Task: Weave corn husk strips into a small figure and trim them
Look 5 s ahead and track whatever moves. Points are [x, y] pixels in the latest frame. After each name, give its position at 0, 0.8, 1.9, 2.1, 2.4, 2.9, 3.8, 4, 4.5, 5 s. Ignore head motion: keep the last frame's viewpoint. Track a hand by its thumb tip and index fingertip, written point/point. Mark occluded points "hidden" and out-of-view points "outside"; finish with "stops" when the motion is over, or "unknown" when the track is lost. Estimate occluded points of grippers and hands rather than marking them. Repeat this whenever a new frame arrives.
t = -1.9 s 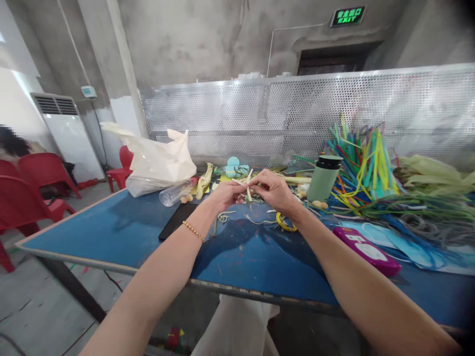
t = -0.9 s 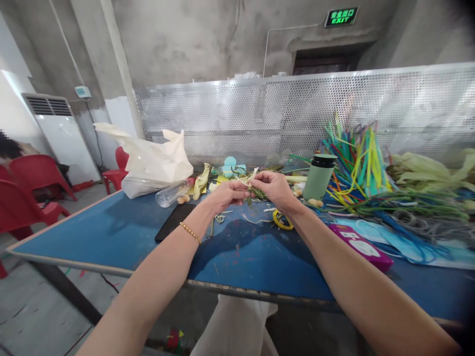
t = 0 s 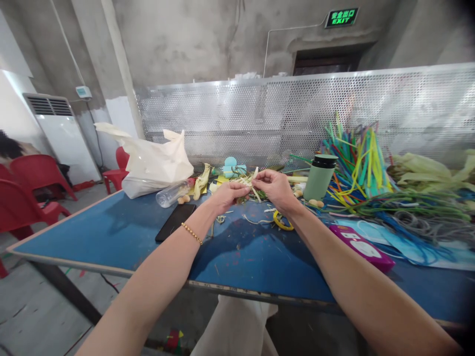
left hand: [253, 189]/[251, 192] [257, 198]/[256, 200] [255, 193]/[253, 195] [255, 191]/[253, 194] [254, 186]/[256, 190] [256, 186]/[256, 188] [256, 187]/[253, 191] [254, 186]/[252, 191] stops

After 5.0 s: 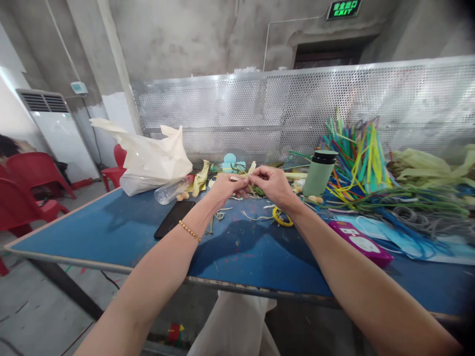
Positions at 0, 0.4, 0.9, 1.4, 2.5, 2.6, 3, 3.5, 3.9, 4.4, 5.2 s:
small folded corn husk strip with green tail: [249, 177] [222, 177] [234, 187] [245, 188] [251, 208] [249, 210] stops
long pale green corn husk leaf: hidden hidden hidden hidden hidden hidden hidden hidden hidden [227, 181] [229, 165]
corn husk leaf with pointed green tip: hidden hidden hidden hidden hidden hidden hidden [207, 183] [236, 184] [257, 184] [264, 182]
left hand: [252, 180]/[249, 184] [233, 168]/[231, 171] [248, 187]/[249, 189] [253, 191]/[248, 191] [216, 202]/[214, 201] [212, 199]/[212, 195] [212, 192]/[210, 187] [209, 170]/[209, 170] [240, 186]/[238, 188] unknown
right hand: [249, 174]/[252, 180] [267, 160]/[269, 168] [262, 168]/[265, 176] [248, 189]/[249, 193] [252, 207]/[256, 210] [253, 209]/[253, 211] [254, 201]/[256, 204] [257, 192]/[258, 197] [241, 194]/[238, 182] [246, 180]/[242, 178] [247, 181]/[243, 184]

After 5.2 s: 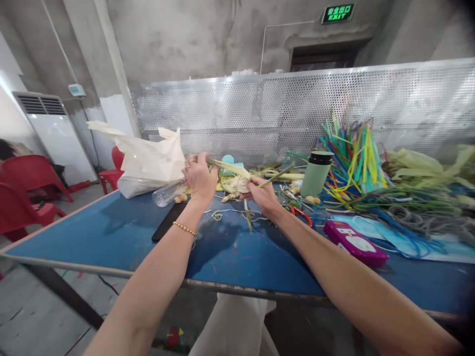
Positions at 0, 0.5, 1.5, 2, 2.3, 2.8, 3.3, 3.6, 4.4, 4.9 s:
scissors with yellow and red handles: [286, 211] [286, 211] [286, 211] [286, 211] [286, 211] [286, 211] [286, 211] [284, 210] [282, 200] [279, 192]
long pale green corn husk leaf: [226, 167] [248, 177] [214, 174] [198, 187] [186, 196] [168, 211] stops
corn husk leaf with pointed green tip: [261, 183] [259, 176] [252, 189] [258, 178] [262, 179] [252, 189] [227, 191] [222, 199] [218, 200] [216, 200]
left hand: [215, 165]/[209, 156] [237, 193]/[242, 176] [229, 183]/[230, 182] unknown
right hand: [244, 182]/[240, 186] [250, 177]/[243, 181] [237, 186]/[239, 195] [243, 175]/[248, 184] [248, 176]/[251, 182] [247, 185]/[244, 182] [271, 197]/[274, 199] [274, 219]/[280, 213] [283, 204]/[286, 206] [262, 190]/[272, 196]

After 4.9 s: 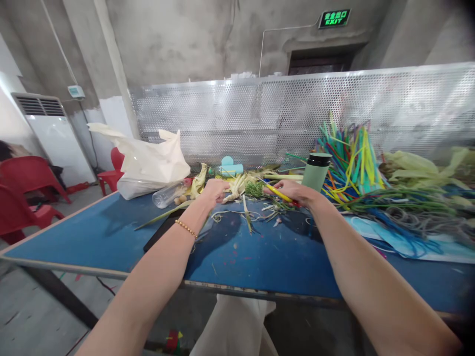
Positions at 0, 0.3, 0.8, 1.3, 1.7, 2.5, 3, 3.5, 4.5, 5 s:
scissors with yellow and red handles: [278, 193] [286, 196] [288, 197] [279, 182] [256, 189] stops
corn husk leaf with pointed green tip: [216, 201] [213, 204] [215, 202] [220, 198] [223, 196] [221, 195] [220, 194] stops
right hand: [262, 191]/[271, 197] [286, 196]/[287, 192] [290, 199]/[294, 199] [268, 186]/[269, 180] [244, 193]/[250, 194] [244, 192]/[249, 191] stops

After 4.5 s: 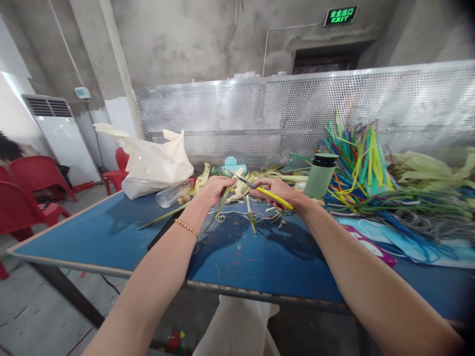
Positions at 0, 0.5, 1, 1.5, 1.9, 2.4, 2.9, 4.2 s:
scissors with yellow and red handles: [260, 190] [260, 191] [260, 190] [258, 191] [258, 192] [260, 187] [258, 187] [277, 209]
corn husk leaf with pointed green tip: [226, 193] [224, 192] [224, 192] [223, 193] [222, 192] [221, 192] [220, 192] [240, 171]
left hand: [238, 182]/[236, 183] [239, 182]/[235, 179] [239, 183]/[235, 181] [238, 182]/[234, 182] [239, 179]/[233, 181] [239, 181]/[234, 179] [236, 183]/[236, 179] [244, 173]/[249, 170]
right hand: [247, 194]/[251, 190] [246, 195]/[250, 191] [246, 195]/[249, 192] [244, 194]/[248, 191] [244, 196]/[249, 193] [244, 188]/[250, 187] [245, 190]/[250, 189] [251, 171]/[254, 174]

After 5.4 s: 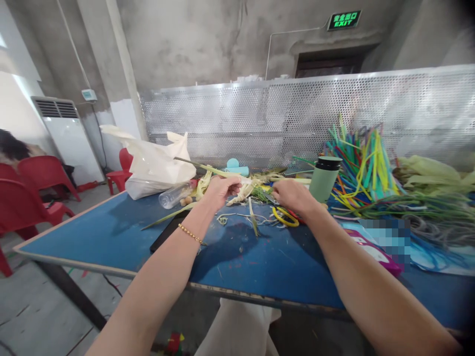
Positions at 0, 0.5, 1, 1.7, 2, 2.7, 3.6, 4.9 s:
scissors with yellow and red handles: [281, 212] [284, 210] [280, 195] [249, 194] [249, 193] hidden [286, 214] [286, 214]
corn husk leaf with pointed green tip: [221, 173] [218, 175] [211, 172] [209, 175] [216, 179] [211, 176] [238, 175] [241, 172]
left hand: [242, 180]/[239, 182] [237, 181]/[236, 183] [230, 178]/[228, 181] [231, 176]/[230, 179] [233, 175]/[232, 178] [235, 175]/[232, 177] [253, 192]/[243, 193] [245, 175]/[241, 183]
right hand: [273, 193]/[274, 196] [284, 213]/[281, 210] [267, 195]/[279, 195] [234, 190]/[245, 195] [233, 189]/[244, 194] unknown

